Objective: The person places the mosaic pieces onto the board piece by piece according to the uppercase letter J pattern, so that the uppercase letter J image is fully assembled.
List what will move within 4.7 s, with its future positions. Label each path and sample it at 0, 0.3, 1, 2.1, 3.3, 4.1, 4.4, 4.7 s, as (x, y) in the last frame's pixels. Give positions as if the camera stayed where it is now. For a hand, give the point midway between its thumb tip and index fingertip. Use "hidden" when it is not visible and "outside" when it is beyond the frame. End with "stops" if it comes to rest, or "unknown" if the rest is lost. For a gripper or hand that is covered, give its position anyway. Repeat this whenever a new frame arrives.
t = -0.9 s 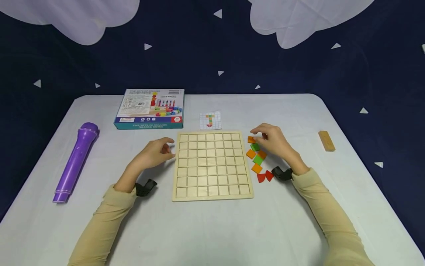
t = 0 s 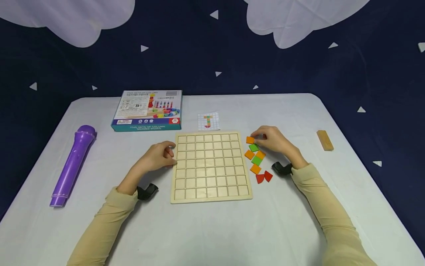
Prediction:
orange square tile: (250, 140) (250, 140) (249, 140) (245, 138) (218, 141) (206, 144) stops
right hand: (254, 139) (252, 140) (251, 141) (247, 139) (220, 142) (207, 146) stops

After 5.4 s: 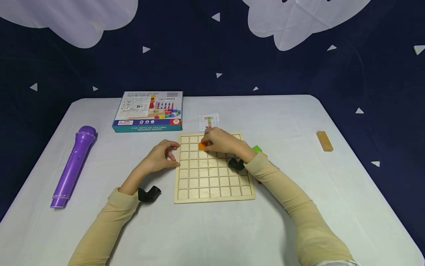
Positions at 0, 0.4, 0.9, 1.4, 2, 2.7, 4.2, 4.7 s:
green square tile: (257, 149) hidden hidden hidden (256, 149) (256, 148) (238, 144) (229, 143)
right hand: (203, 148) (214, 143) (229, 142) (248, 146) (256, 149) (258, 150) (239, 146) (230, 144)

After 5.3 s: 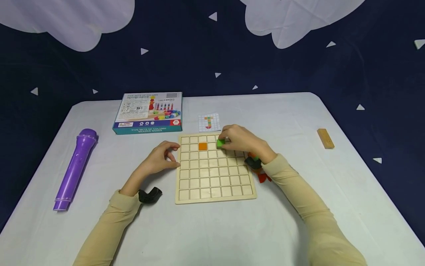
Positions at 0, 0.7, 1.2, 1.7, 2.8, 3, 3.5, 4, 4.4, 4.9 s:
green square tile: (220, 143) (214, 146) stops
right hand: (220, 145) (215, 147) (212, 147) (216, 144) (246, 147) (249, 149) (255, 153) (253, 156) (254, 155) (251, 149)

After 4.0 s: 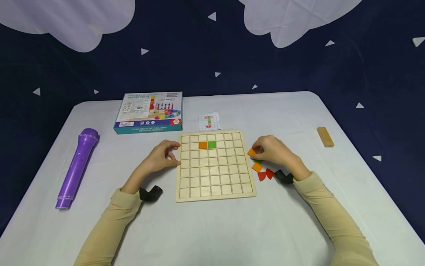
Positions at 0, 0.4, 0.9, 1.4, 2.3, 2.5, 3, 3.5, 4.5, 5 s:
orange square tile: (252, 152) (253, 151) (250, 146) (239, 141) (223, 143) stops
right hand: (253, 155) (254, 154) (251, 148) (239, 143) (223, 144) (221, 145) (220, 146) (219, 146) (239, 142) (253, 145)

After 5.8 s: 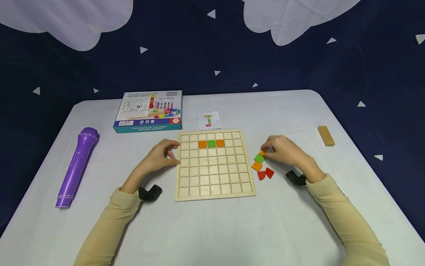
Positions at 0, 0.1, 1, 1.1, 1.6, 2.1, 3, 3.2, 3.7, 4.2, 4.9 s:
orange square tile: (263, 153) (263, 152) (264, 151) (264, 151) (258, 146) (244, 146) (224, 150) (221, 149) (216, 150) (214, 151) (212, 151)
right hand: (264, 153) (264, 153) (267, 153) (267, 153) (260, 148) (246, 148) (226, 151) (223, 151) (217, 151) (215, 153) (212, 153)

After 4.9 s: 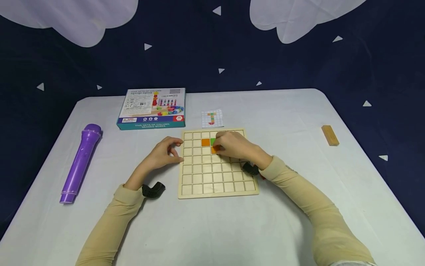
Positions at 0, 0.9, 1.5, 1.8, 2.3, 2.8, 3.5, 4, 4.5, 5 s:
green square tile: (262, 159) (262, 159) (262, 159) (262, 159) (262, 159) (263, 159) (261, 153) (247, 151) (234, 149) (224, 150)
right hand: (215, 151) (231, 150) (248, 150) (254, 151) (262, 155) (265, 159) (264, 154) (248, 151) (236, 150) (226, 152)

